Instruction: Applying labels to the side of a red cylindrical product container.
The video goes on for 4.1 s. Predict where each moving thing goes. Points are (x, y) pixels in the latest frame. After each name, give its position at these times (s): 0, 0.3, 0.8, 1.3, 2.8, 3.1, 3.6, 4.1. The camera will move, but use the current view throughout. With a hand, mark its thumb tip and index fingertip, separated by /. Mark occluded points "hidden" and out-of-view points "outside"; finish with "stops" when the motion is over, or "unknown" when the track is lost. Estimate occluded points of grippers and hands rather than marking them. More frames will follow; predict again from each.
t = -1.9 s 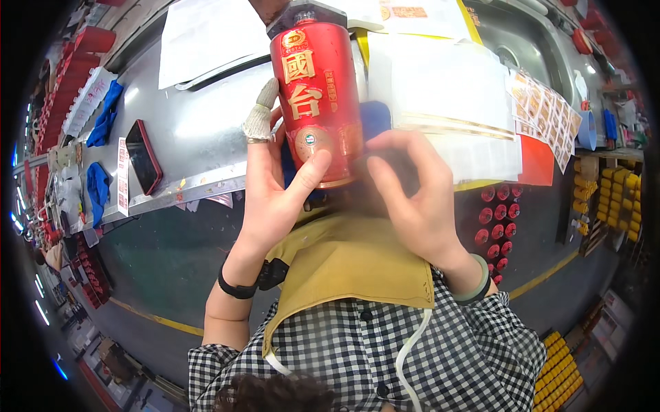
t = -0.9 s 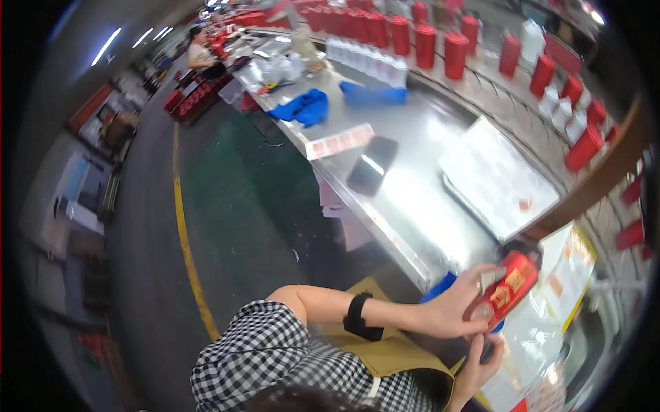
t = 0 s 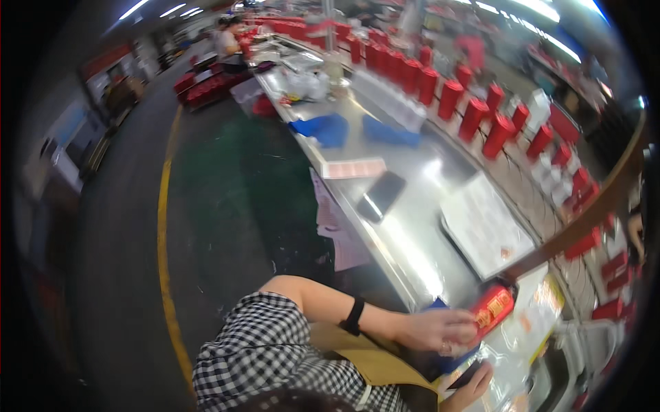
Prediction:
red bottle with gold lettering: (489, 313) (475, 313) (471, 316) (470, 315) (473, 316) stops
dark flat scraper card: (465, 375) (474, 360) (444, 357) (472, 366) (455, 360) (456, 360) (455, 360) (456, 367)
left hand: (447, 349)/(463, 349) (433, 349)/(449, 350) (437, 343)/(461, 304) (429, 338)/(444, 333) (446, 334)/(464, 298) (445, 334)/(463, 299) (445, 334)/(463, 299) (450, 340)/(469, 297)
right hand: (483, 364)/(476, 361) (475, 359)/(489, 349) (438, 373)/(448, 362) (471, 371)/(481, 366) (445, 353)/(457, 350) (446, 352)/(459, 350) (445, 352)/(457, 351) (456, 364)/(465, 359)

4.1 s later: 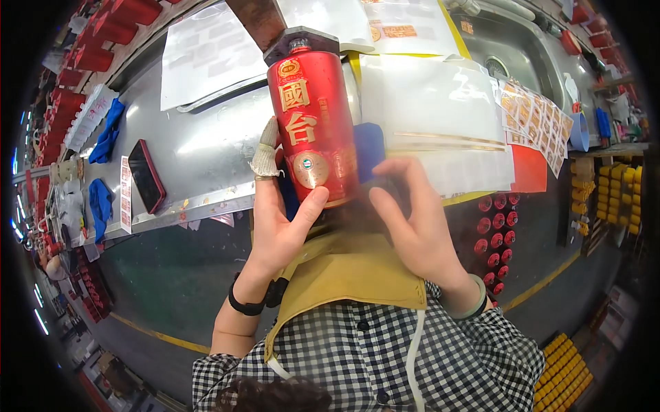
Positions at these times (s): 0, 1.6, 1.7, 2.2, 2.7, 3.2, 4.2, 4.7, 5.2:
red bottle with gold lettering: (313, 126) (312, 124) (313, 125) (312, 124) (313, 127) (315, 126) (317, 115) (316, 111) (321, 120)
dark flat scraper card: (382, 194) (371, 190) (376, 188) (383, 184) (399, 178) (373, 188) (405, 173) (398, 170) (397, 176)
right hand: (375, 192)/(380, 170) (341, 192)/(368, 171) (345, 188)/(375, 169) (368, 169)/(382, 163) (397, 161)/(396, 155) (375, 186)/(378, 166) (402, 165)/(412, 141) (396, 164)/(406, 139) (394, 166)/(404, 142)

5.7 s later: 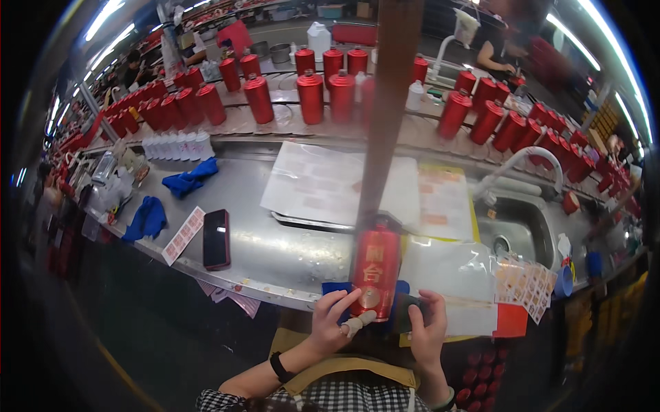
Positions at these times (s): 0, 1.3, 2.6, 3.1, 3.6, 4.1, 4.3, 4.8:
dark flat scraper card: (410, 313) (415, 313) (382, 284) (382, 287) (392, 274) (368, 313) (386, 281) (422, 276)
left hand: (366, 316)/(368, 313) (361, 319)/(362, 307) (370, 317)/(353, 275) (369, 314)/(360, 280) (380, 317)/(354, 269) (381, 315)/(356, 269) (381, 317)/(355, 269) (376, 318)/(373, 286)
right hand: (412, 310)/(421, 294) (418, 306)/(425, 292) (388, 291)/(390, 275) (391, 291)/(390, 274) (395, 289)/(393, 279) (385, 316)/(378, 307) (393, 300)/(387, 289) (421, 281)/(422, 270)

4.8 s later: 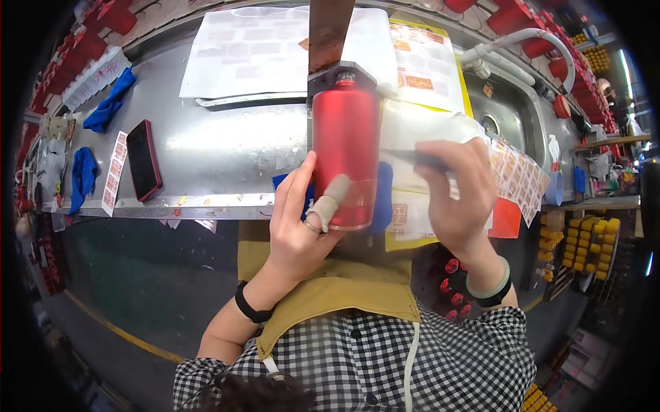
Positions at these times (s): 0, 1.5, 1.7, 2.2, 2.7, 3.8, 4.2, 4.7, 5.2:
dark flat scraper card: (415, 159) (351, 224) (400, 220) (428, 201) (425, 197) (344, 228) (335, 226) (343, 225) (374, 178)
left hand: (350, 216)/(341, 175) (337, 220)/(311, 160) (335, 224)/(328, 197) (325, 213)/(334, 210) (329, 213)/(341, 197) (354, 218)/(312, 161) (342, 216)/(309, 163) (349, 213)/(307, 153) (328, 213)/(302, 160)
right hand: (412, 167)/(416, 150) (369, 236)/(358, 233) (396, 222)/(402, 213) (423, 200)/(436, 188) (425, 194)/(434, 183) (369, 217)/(367, 208) (360, 230)/(351, 219) (357, 232)/(348, 233) (388, 183)/(384, 170)

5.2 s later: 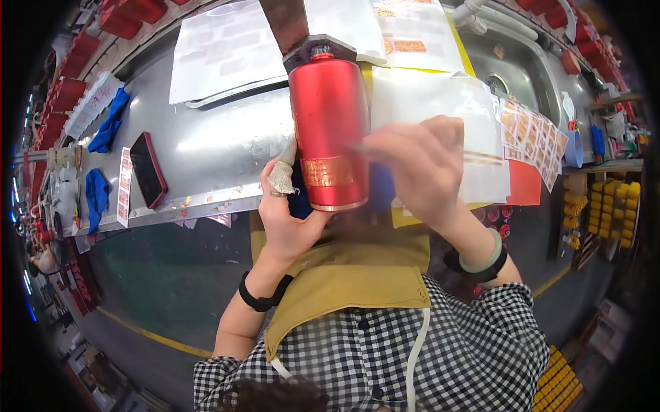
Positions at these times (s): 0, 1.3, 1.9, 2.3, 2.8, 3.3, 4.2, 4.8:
dark flat scraper card: (365, 151) (395, 169) (361, 189) (348, 202) (354, 194) (344, 195) (368, 159) (336, 166)
left hand: (330, 194)/(292, 143) (343, 196)/(290, 133) (346, 195)/(298, 131) (348, 191)/(303, 135) (346, 195)/(308, 144) (351, 192)/(303, 142) (334, 196)/(311, 160) (344, 197)/(299, 147)
right hand: (383, 155)/(373, 141) (393, 172)/(391, 154) (367, 196)/(361, 173) (360, 205)/(353, 185) (361, 201)/(359, 181) (362, 216)/(347, 205) (385, 167)/(371, 155) (347, 169)/(340, 148)

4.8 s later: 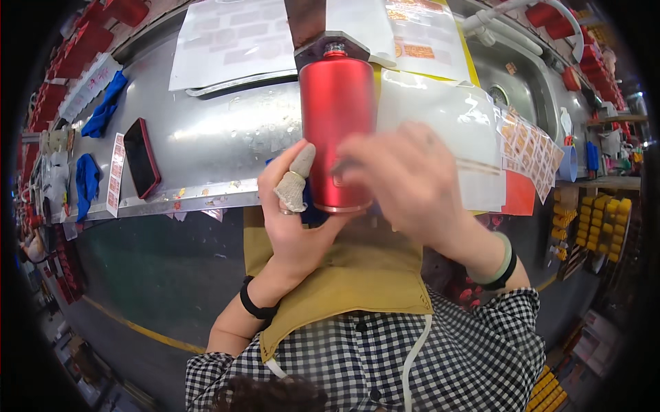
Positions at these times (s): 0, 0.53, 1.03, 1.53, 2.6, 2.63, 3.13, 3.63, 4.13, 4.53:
dark flat scraper card: (344, 168) (337, 108) (340, 102) (360, 137) (354, 191) (349, 213) (364, 183) (415, 180) (407, 192) (410, 194)
left hand: (345, 198)/(305, 145) (343, 196)/(305, 138) (336, 194)/(299, 136) (335, 194)/(298, 137) (334, 195)/(294, 138) (335, 196)/(294, 137) (336, 195)/(287, 127) (344, 198)/(316, 150) (329, 203)/(324, 189) (343, 201)/(327, 175)
right hand: (355, 171)/(351, 150) (347, 119)/(346, 97) (363, 124)/(357, 116) (367, 167)/(356, 163) (374, 202)/(364, 197) (370, 217)/(358, 213) (378, 203)/(368, 195) (414, 167)/(427, 146) (409, 178)/(409, 162) (413, 182)/(411, 165)

